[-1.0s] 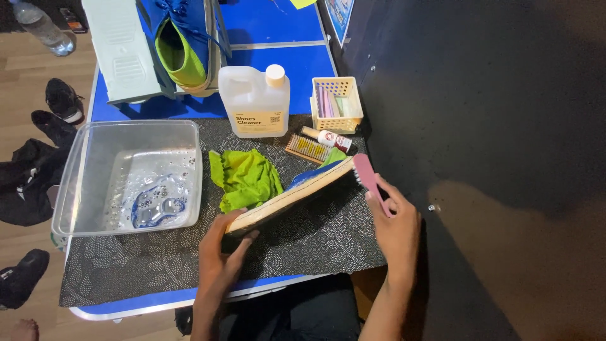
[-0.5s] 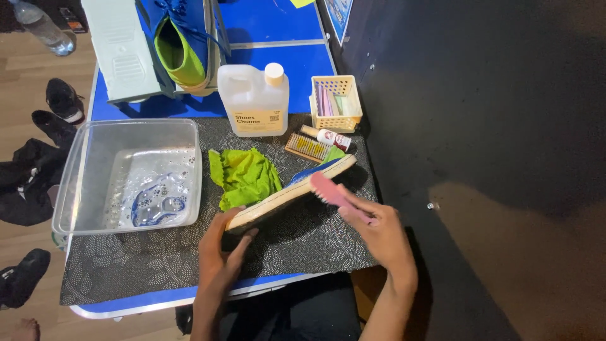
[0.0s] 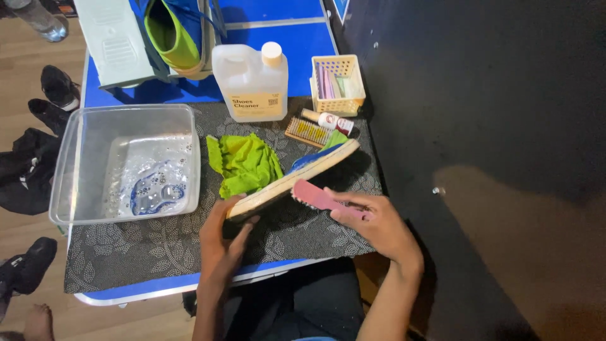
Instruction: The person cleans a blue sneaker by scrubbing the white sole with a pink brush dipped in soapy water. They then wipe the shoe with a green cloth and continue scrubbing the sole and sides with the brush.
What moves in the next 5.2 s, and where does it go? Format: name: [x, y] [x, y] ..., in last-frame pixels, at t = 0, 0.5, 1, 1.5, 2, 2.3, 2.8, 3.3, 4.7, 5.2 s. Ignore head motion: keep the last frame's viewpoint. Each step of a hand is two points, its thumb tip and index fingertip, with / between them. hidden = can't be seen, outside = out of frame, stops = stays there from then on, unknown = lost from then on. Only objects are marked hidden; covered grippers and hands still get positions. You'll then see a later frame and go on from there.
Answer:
pink scrubbing brush: [325, 200] [371, 163] [352, 172] [307, 194] [363, 154] [329, 170] [339, 169] [354, 187] [349, 169] [298, 206]
right hand: [331, 214]/[325, 191] [373, 179]/[374, 163] [351, 187]/[351, 169] [320, 211]/[312, 201] [367, 168]/[368, 152] [330, 185]/[323, 200] [336, 195]/[342, 175] [353, 200]/[358, 186] [361, 173]/[367, 151] [302, 225]/[301, 201]

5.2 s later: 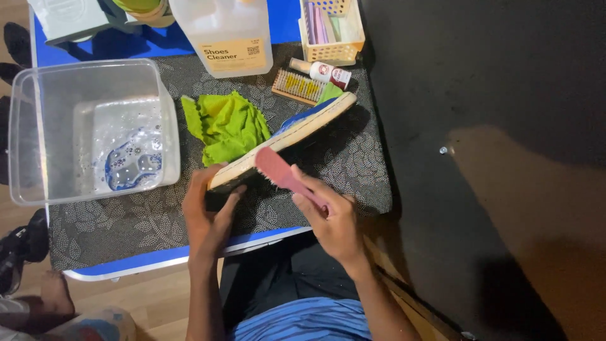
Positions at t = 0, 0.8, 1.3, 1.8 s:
pink scrubbing brush: [286, 176] [291, 172] [305, 163] [373, 121]
right hand: [291, 196]/[289, 170] [299, 198]/[299, 172] [313, 190]/[311, 163] [372, 140]/[380, 119]

